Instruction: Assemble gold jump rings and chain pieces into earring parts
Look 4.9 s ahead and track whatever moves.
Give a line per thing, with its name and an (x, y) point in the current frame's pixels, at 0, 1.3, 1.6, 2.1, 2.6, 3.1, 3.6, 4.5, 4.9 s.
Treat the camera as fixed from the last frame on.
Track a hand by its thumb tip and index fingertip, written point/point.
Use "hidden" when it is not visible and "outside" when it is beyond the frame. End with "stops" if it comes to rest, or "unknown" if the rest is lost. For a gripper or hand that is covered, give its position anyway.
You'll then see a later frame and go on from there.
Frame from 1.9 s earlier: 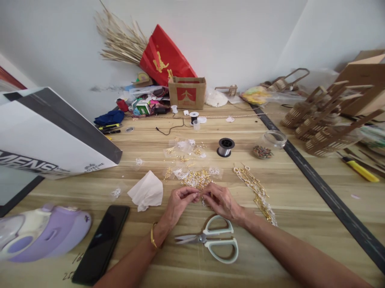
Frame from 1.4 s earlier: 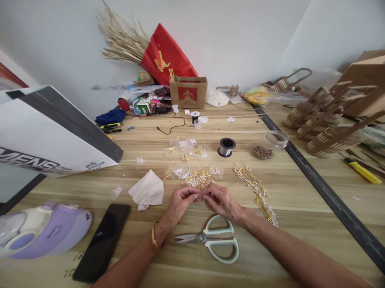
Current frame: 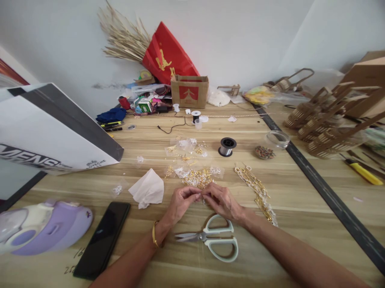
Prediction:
right hand: (205, 197)/(202, 199) (204, 199)/(203, 196) (203, 201)/(202, 197) (204, 198)/(202, 197) (208, 191)/(205, 193) stops

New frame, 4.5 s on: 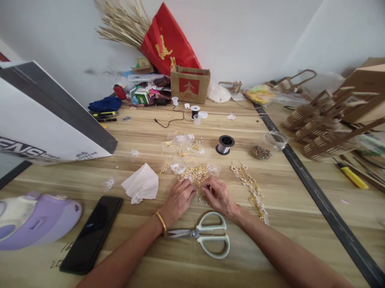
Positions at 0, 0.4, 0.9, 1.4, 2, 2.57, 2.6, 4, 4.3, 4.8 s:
left hand: (195, 191)/(196, 194) (198, 192)/(198, 195) (196, 190)/(197, 193) (195, 190)/(196, 194) (195, 190)/(196, 194) (192, 185)/(190, 185) (191, 185)/(190, 185) (198, 192)/(196, 192) stops

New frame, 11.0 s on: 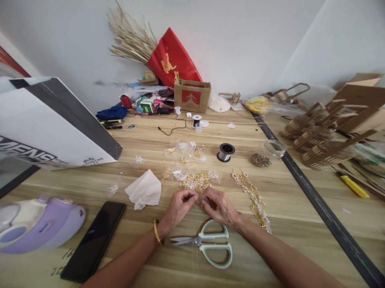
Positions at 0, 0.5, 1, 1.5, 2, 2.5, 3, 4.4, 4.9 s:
left hand: (198, 197)/(199, 202) (199, 198)/(200, 201) (198, 200)/(200, 202) (199, 198)/(201, 203) (198, 197)/(199, 201) (197, 197)/(199, 200) (198, 198)/(199, 201) (200, 213)/(201, 217) (202, 209)/(207, 209)
right hand: (203, 202)/(202, 205) (202, 202)/(203, 205) (201, 200)/(201, 202) (201, 200)/(200, 201) (207, 192)/(205, 196) (202, 203)/(200, 195) (202, 202)/(198, 197) (210, 184)/(212, 187) (210, 183)/(211, 186)

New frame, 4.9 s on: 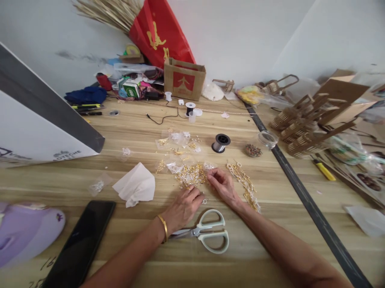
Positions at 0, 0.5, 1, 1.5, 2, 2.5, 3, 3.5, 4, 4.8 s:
small earring piece with ring charm: (205, 201) (205, 201) (205, 201) (205, 201) (205, 201) (202, 201) (200, 202) (199, 202) (195, 202) (195, 202)
left hand: (200, 202)/(205, 201) (197, 202)/(201, 203) (196, 200)/(203, 198) (195, 200)/(202, 199) (196, 200)/(202, 198) (196, 202)/(204, 198) (197, 203)/(205, 198) (195, 200)/(198, 202) (192, 193)/(193, 197) (192, 198)/(198, 201)
right hand: (208, 176)/(209, 178) (209, 175)/(209, 178) (209, 176)/(209, 179) (209, 176)/(209, 179) (209, 176)/(209, 179) (208, 176)/(208, 179) (208, 177)/(207, 179) (208, 177)/(208, 180) (203, 187)/(201, 190) (203, 187)/(201, 190)

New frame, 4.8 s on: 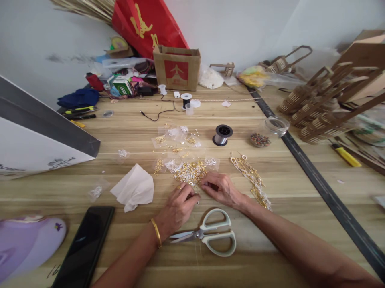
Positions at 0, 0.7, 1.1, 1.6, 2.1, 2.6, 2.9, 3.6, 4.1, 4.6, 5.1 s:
left hand: (192, 199)/(199, 202) (194, 200)/(198, 203) (190, 199)/(199, 198) (189, 199)/(197, 198) (188, 194)/(196, 193) (192, 194)/(194, 197) (191, 194)/(194, 198) (194, 196)/(195, 200) (196, 195)/(197, 198) (193, 197)/(195, 202) (189, 191)/(192, 195)
right hand: (203, 186)/(202, 189) (203, 186)/(202, 189) (203, 186)/(202, 190) (203, 186)/(202, 189) (203, 186)/(202, 189) (204, 184)/(203, 185) (205, 183)/(203, 184) (205, 183)/(203, 183) (201, 198)/(198, 198) (200, 201)/(196, 201) (201, 196)/(197, 197)

